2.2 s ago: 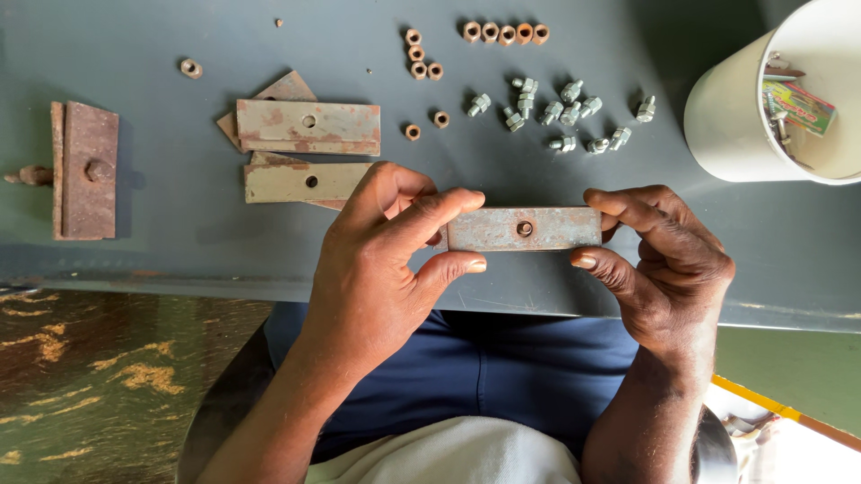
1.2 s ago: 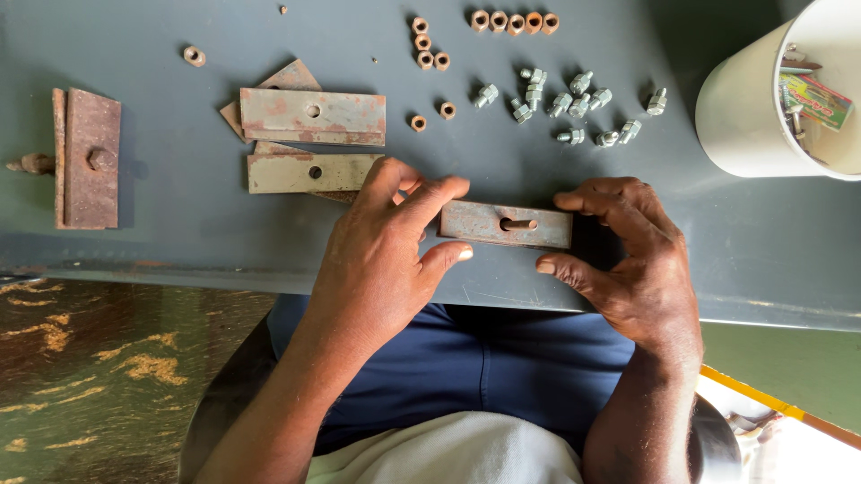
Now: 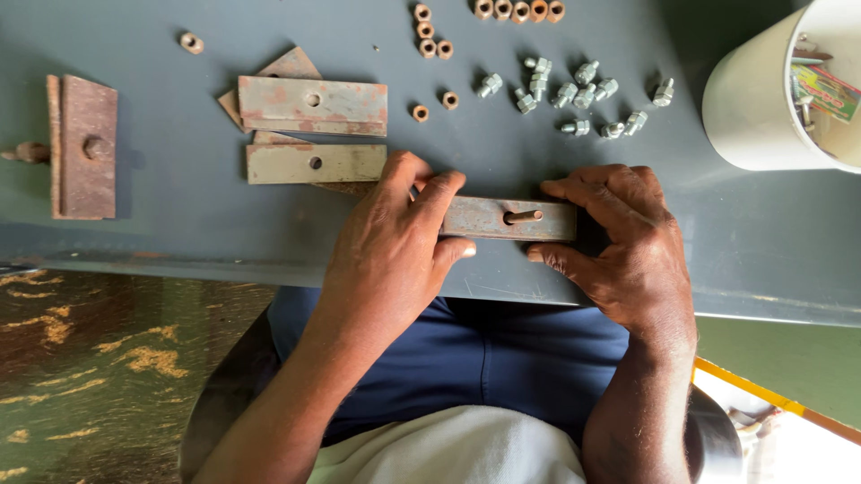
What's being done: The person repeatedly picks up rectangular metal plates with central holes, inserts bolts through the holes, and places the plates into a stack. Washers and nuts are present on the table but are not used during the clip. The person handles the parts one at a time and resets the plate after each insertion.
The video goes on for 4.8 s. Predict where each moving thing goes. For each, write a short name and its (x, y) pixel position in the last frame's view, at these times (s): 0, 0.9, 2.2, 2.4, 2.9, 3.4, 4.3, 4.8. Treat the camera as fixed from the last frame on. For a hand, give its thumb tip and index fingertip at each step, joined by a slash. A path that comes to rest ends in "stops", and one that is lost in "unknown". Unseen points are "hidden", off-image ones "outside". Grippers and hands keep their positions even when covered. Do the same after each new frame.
grey metal plate with reddish back: (313, 100) (313, 100) (233, 17) (301, 103) (325, 154) (321, 156) (287, 25) (315, 17)
greenish-grey metal plate: (315, 163) (315, 163) (315, 163) (315, 163) (320, 166) (326, 169) (297, 45) (320, 39)
left hand: (471, 248)/(456, 176) (469, 246)/(450, 181) (231, 77)/(208, 18) (279, 137)/(276, 79) (312, 183)/(312, 127) (318, 204)/(300, 139) (282, 65)/(259, 15) (310, 62)/outside
right hand: (529, 258)/(550, 181) (525, 253)/(547, 179) (631, 190)/(651, 155) (632, 190)/(651, 157) (635, 191)/(651, 159) stops

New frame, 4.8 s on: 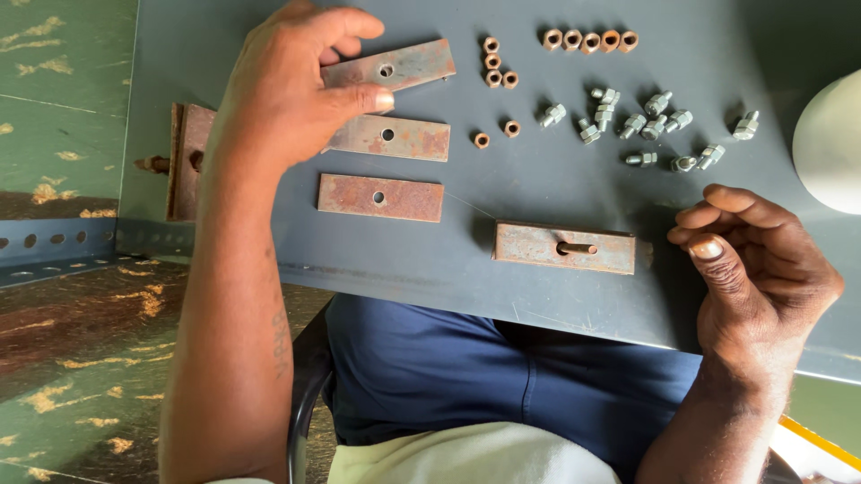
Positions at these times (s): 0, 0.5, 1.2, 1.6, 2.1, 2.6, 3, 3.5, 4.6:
shiny metal plate with red streak: (387, 136) (385, 135) (399, 128) (561, 242) (574, 280) (633, 297) (636, 302) (641, 303) (597, 254)
left hand: (380, 104)/(369, 49) (389, 170)/(391, 121) (387, 178)/(392, 127) (546, 274)/(546, 213) (577, 326)/(594, 244) (561, 291)/(556, 281) (565, 295)/(562, 287) (586, 327)/(556, 267) (561, 287)/(566, 213)
right hand: (692, 234)/(712, 199) (689, 233)/(709, 195) (683, 236)/(699, 204) (701, 277)/(725, 225) (611, 329)/(645, 257) (681, 302)/(710, 306) (680, 308)/(725, 314) (694, 311)/(741, 310) (632, 294)/(675, 235)

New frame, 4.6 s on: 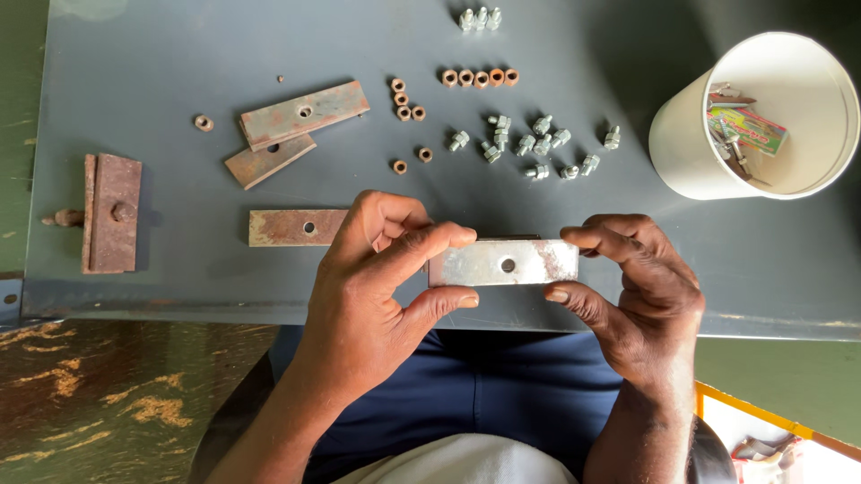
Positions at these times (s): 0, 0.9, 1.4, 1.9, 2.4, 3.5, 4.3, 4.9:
shiny metal plate with red streak: (506, 263) (489, 254) (484, 256) (477, 255) (480, 258) (484, 255) (486, 253) (492, 247)
left hand: (477, 299)/(469, 230) (464, 287)/(453, 227) (462, 287)/(448, 239) (460, 295)/(446, 222) (453, 288)/(443, 233) (450, 281)/(443, 227) (450, 282)/(437, 227) (303, 195)/(306, 175)
right hand: (544, 296)/(573, 238) (525, 283)/(547, 225) (516, 284)/(535, 229) (507, 294)/(531, 223) (498, 288)/(515, 230) (507, 287)/(511, 231) (508, 289)/(512, 219) (616, 233)/(610, 210)

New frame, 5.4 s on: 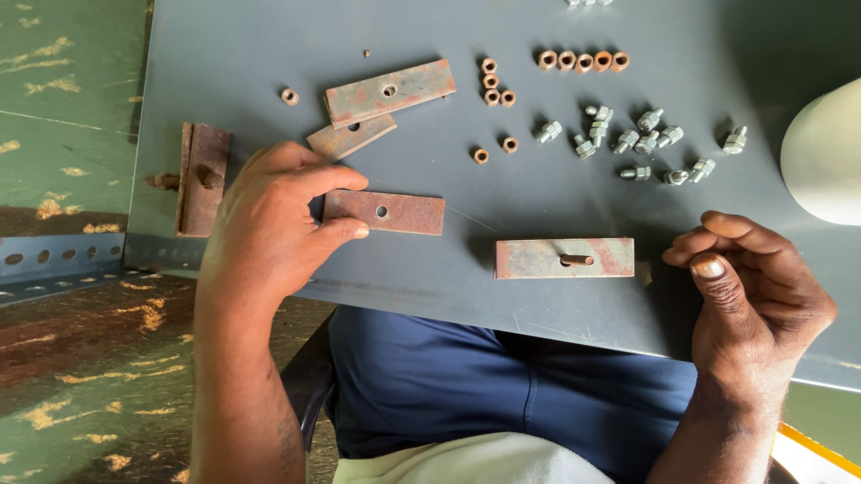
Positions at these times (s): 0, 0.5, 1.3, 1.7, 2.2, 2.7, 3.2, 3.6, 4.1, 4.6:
half-rusted metal plate: (383, 212) (385, 223) (395, 242) (418, 223) (520, 286) (550, 288) (509, 251) (522, 256) (554, 300) (581, 307)
left hand: (360, 230)/(357, 179) (370, 239)/(348, 217) (385, 264)/(362, 234) (411, 232)/(385, 223) (506, 287)/(477, 274) (547, 296)/(514, 284) (491, 261)/(467, 247) (502, 262)/(484, 250) (548, 292)/(528, 277) (527, 291)/(556, 281)
right hand: (697, 256)/(713, 226) (694, 249)/(707, 223) (694, 246)/(706, 222) (706, 245)/(715, 224) (586, 326)/(659, 267) (662, 262)/(663, 256) (828, 272)/outside (814, 267)/(860, 248) (591, 324)/(640, 276) (705, 352)/(696, 317)

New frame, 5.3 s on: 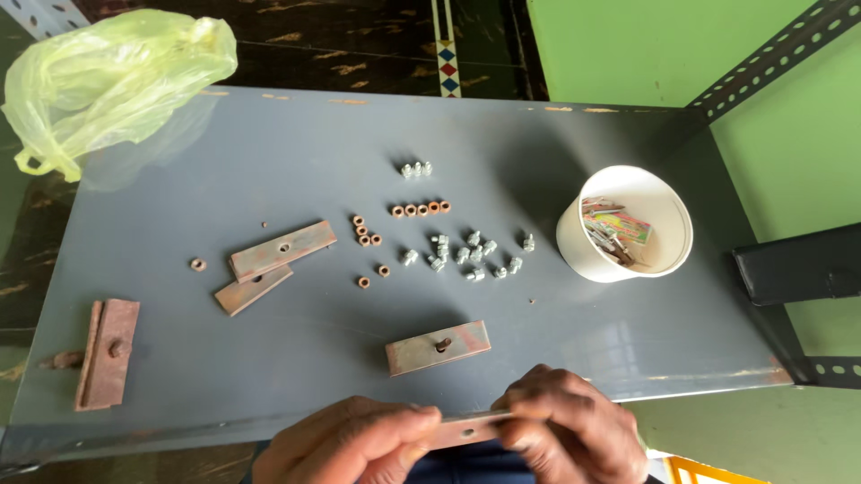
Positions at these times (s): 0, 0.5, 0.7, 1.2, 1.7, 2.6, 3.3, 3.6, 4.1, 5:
half-rusted metal plate: (467, 430) (485, 403) (488, 401) (470, 389) (469, 345) (462, 337) (449, 339) stops
left hand: (419, 419)/(418, 406) (448, 411)/(445, 394) (458, 441)/(448, 384) (441, 427)/(432, 365) (450, 387)/(432, 329) (449, 375)/(431, 321) (439, 371)/(422, 326) (440, 381)/(414, 321) (434, 377)/(411, 325) (435, 376)/(410, 320)
right hand: (510, 439)/(522, 404) (557, 399)/(510, 386) (578, 410)/(540, 374) (534, 425)/(535, 362) (517, 367)/(519, 312) (510, 358)/(515, 300) (493, 356)/(493, 310) (484, 358)/(491, 300) (480, 366)/(480, 298) (476, 365)/(482, 301)

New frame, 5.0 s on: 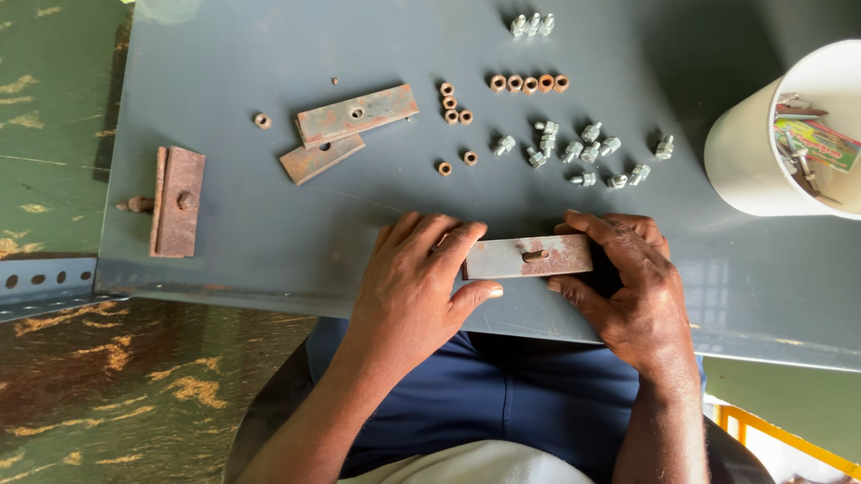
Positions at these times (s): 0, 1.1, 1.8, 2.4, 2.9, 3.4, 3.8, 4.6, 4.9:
half-rusted metal plate: (527, 257) (545, 261) (545, 261) (545, 261) (545, 261) (545, 261) (545, 261) hidden hidden
grey metal plate with reddish back: (357, 113) (347, 117) (364, 108) (478, 203) (519, 249) (541, 267) (548, 271) (540, 261) (528, 265)
left hand: (498, 292)/(476, 226) (334, 145)/(314, 94) (342, 138)/(326, 111) (414, 235)/(473, 232) (457, 271)/(512, 261) (515, 305)/(503, 234) (514, 306)/(504, 241) (513, 294)/(505, 235) (504, 302)/(496, 241)
right hand: (545, 288)/(568, 215) (629, 269)/(622, 206) (631, 269)/(623, 213) (650, 254)/(651, 206) (579, 253)/(601, 174) (593, 298)/(621, 216) (597, 299)/(615, 238) (581, 290)/(595, 232) (568, 294)/(586, 233)

